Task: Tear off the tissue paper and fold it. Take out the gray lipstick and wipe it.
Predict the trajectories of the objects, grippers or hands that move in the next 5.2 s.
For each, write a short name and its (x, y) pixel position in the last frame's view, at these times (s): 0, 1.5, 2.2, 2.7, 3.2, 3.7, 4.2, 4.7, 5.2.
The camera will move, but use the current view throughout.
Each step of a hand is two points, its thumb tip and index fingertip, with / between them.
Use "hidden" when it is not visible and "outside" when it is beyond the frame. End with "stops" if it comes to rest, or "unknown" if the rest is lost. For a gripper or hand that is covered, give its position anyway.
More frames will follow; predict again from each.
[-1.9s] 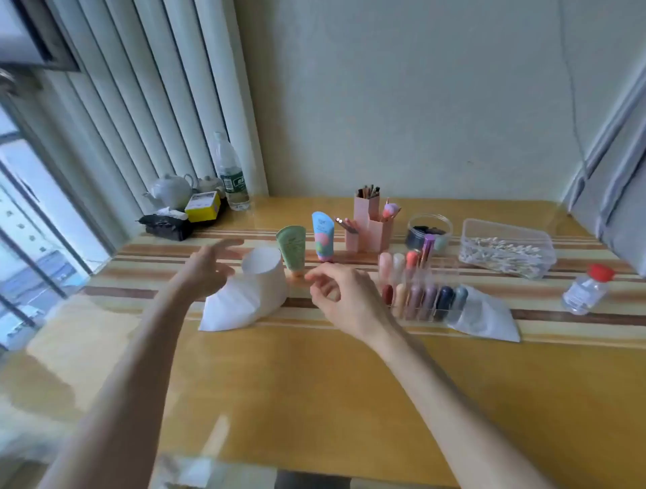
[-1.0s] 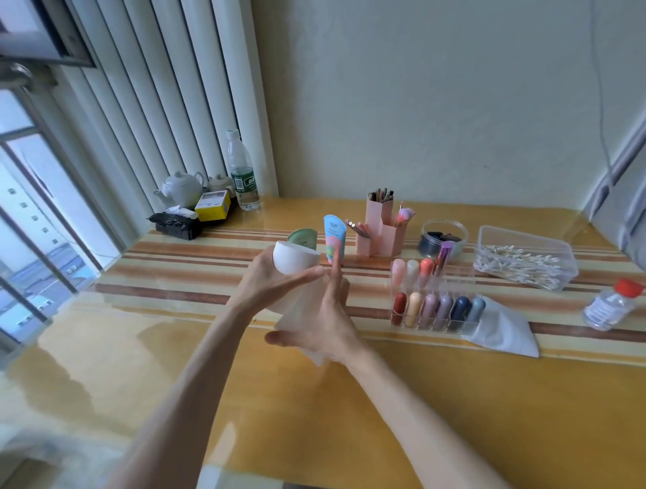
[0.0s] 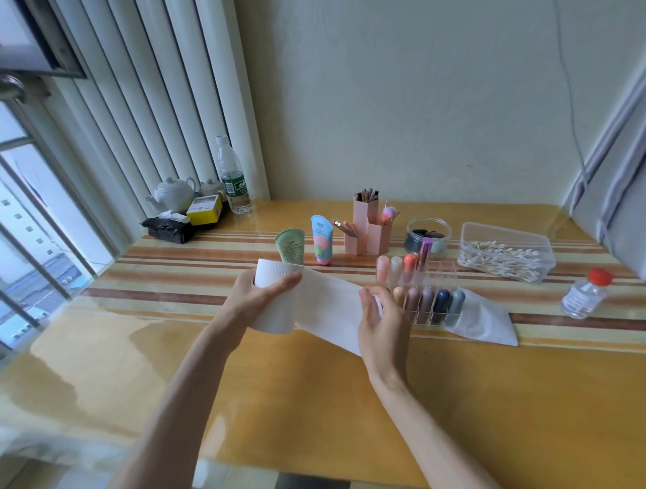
white tissue roll: (277, 296) (260, 296) stops
white tissue sheet: (335, 313) (422, 366) (432, 361) stops
gray lipstick with red tip: (453, 314) (453, 314) (455, 315) (422, 327) (411, 328) (409, 320) (415, 319) (406, 321) (399, 319)
gray lipstick cap: (458, 297) (458, 297) (458, 294) (403, 314) (382, 318) (338, 313) stops
left hand: (300, 274)/(293, 280) (399, 355)/(402, 353) (411, 359)/(425, 355) (403, 323)/(402, 299) (380, 317)/(383, 310) (328, 324)/(341, 288) (409, 330)/(401, 308) (399, 321)/(399, 316) (396, 317)/(400, 317)
right hand: (362, 291)/(358, 296) (417, 356)/(432, 351) (458, 301)/(463, 292) (404, 320)/(403, 308) (400, 336)/(401, 321) (405, 329)/(404, 314) (409, 328)/(413, 313) (418, 320)/(404, 327) (413, 322)/(405, 332)

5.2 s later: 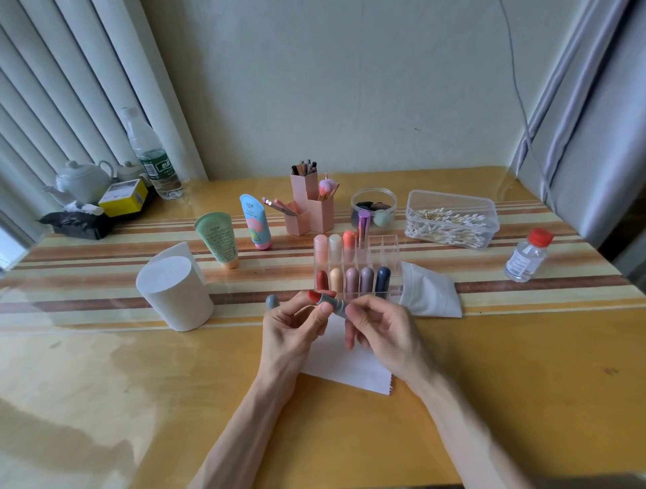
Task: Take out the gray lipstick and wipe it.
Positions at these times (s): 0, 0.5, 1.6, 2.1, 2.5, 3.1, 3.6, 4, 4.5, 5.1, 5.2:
white tissue sheet: (344, 358) (344, 358) (324, 348) (319, 361) (337, 352) (339, 344) (330, 330) (322, 307) (310, 306) (307, 305) (303, 304)
gray lipstick with red tip: (333, 305) (331, 307) (285, 298) (291, 298) (291, 295) (313, 303) (312, 304) (317, 310) (325, 316) (335, 309) (335, 310)
left hand: (328, 304)/(334, 302) (325, 304)/(334, 306) (299, 309)/(298, 308) (304, 311)/(304, 309) (299, 311)/(304, 310) (314, 325)/(312, 319) (312, 326)/(313, 322) (318, 327)/(316, 327) (323, 330)/(329, 329) (329, 328)/(331, 331) (323, 327)/(332, 337)
right hand: (349, 306)/(343, 318) (347, 317)/(338, 315) (308, 351)/(324, 313) (310, 352)/(317, 343) (332, 324)/(337, 325) (332, 316)/(327, 316) (322, 311)/(331, 306) (323, 321)/(317, 319) (328, 320)/(322, 315) (337, 309)/(327, 312) (336, 309)/(326, 316)

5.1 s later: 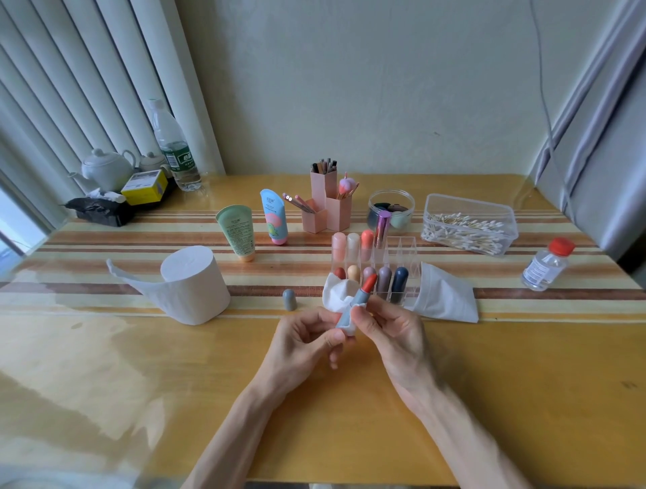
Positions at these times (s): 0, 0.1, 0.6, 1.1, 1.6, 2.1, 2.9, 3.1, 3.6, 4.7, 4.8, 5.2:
white tissue sheet: (338, 296) (335, 295) (335, 290) (335, 292) (336, 301) (331, 300) (337, 297) (336, 293) (331, 294) (328, 297) stops
left hand: (347, 324)/(349, 327) (341, 323)/(349, 333) (355, 337)/(342, 312) (340, 321)/(346, 312) (342, 318)/(352, 343) (356, 337)/(315, 321) (342, 318)/(355, 326) (354, 328)/(348, 309) (350, 328)/(341, 313) (349, 324)/(349, 320) (341, 320)/(355, 319) (351, 330)/(341, 321)
right hand: (357, 306)/(346, 308) (356, 305)/(345, 313) (359, 307)/(352, 297) (356, 299)/(348, 300) (358, 304)/(355, 302) (363, 303)/(358, 295) (361, 303)/(357, 294) (362, 300)/(359, 292) (362, 305)/(357, 296) (353, 301)/(348, 322) (355, 301)/(349, 324) (350, 306)/(342, 317)

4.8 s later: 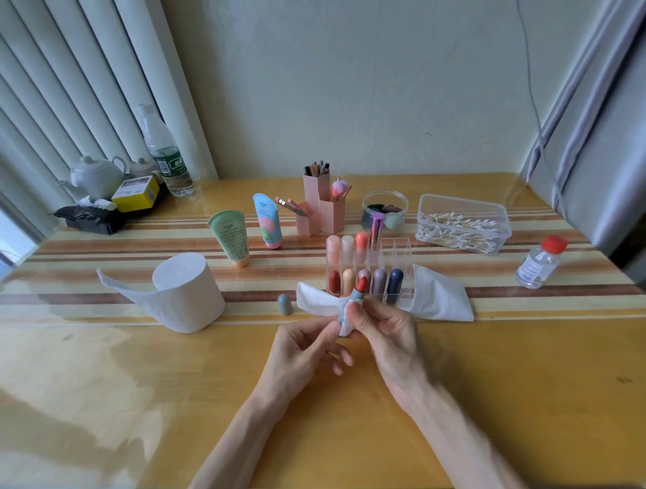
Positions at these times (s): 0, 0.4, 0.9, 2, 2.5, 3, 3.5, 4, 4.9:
white tissue sheet: (324, 301) (320, 302) (323, 299) (321, 300) (322, 299) (323, 305) (326, 304) (366, 309) (356, 315)
gray lipstick with red tip: (351, 308) (346, 308) (347, 306) (346, 309) (349, 307) (349, 309) (339, 311) (306, 276) (313, 277)
left hand: (337, 324)/(351, 323) (347, 334)/(337, 325) (344, 329)/(346, 323) (350, 337)/(336, 331) (348, 331)/(348, 323) (339, 324)/(352, 326) (347, 332)/(338, 317) (319, 286)/(303, 275) (325, 289)/(318, 276)
right hand: (351, 305)/(345, 328) (345, 310)/(338, 321) (347, 308)/(338, 315) (351, 310)/(340, 312) (351, 307)/(341, 319) (351, 307)/(340, 317) (347, 315)/(345, 316) (384, 300)/(383, 306) (372, 305)/(371, 313)

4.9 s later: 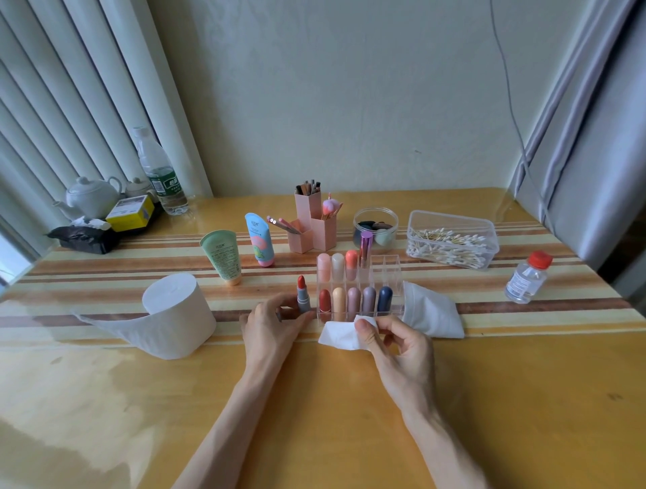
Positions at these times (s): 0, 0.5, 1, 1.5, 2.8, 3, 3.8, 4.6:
white tissue sheet: (345, 335) (340, 338) (349, 378) (336, 376) (322, 375) (314, 371) (320, 372) (320, 371)
gray lipstick cap: (274, 323) (275, 322) (290, 329) (305, 336) (303, 336) (300, 335) (307, 336) (306, 334)
left hand: (315, 308)/(308, 295) (304, 321)/(285, 291) (299, 326)/(292, 323) (311, 344)/(306, 335) (306, 342)/(308, 337) (304, 333)/(307, 335) (300, 329)/(314, 339) (308, 336)/(309, 327)
right hand: (360, 324)/(360, 332) (355, 325)/(355, 337) (342, 334)/(351, 329) (328, 337)/(339, 330) (317, 356)/(314, 334) (314, 348)/(315, 327) (321, 347)/(320, 330) (320, 342)/(319, 328)

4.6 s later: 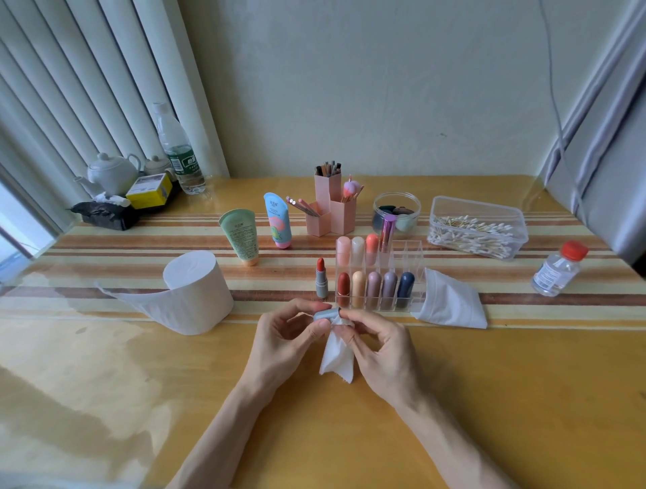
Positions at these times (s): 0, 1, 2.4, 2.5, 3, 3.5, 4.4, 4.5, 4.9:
white tissue sheet: (338, 354) (341, 352) (345, 358) (344, 359) (346, 356) (347, 357) (342, 361) (344, 362) (365, 355)
left hand: (327, 318)/(328, 309) (323, 309)/(336, 318) (329, 319)/(334, 320) (332, 325)/(330, 314) (333, 319)/(333, 307) (321, 312)/(337, 317) (324, 312)/(334, 333) (329, 319)/(335, 322) (331, 325)/(329, 310)
right hand: (339, 325)/(337, 311) (342, 326)/(342, 314) (342, 328)/(339, 313) (340, 327)/(338, 312) (342, 326)/(341, 312) (344, 327)/(342, 318) (341, 329)/(340, 317) (340, 329)/(339, 317) (355, 322)/(343, 319)

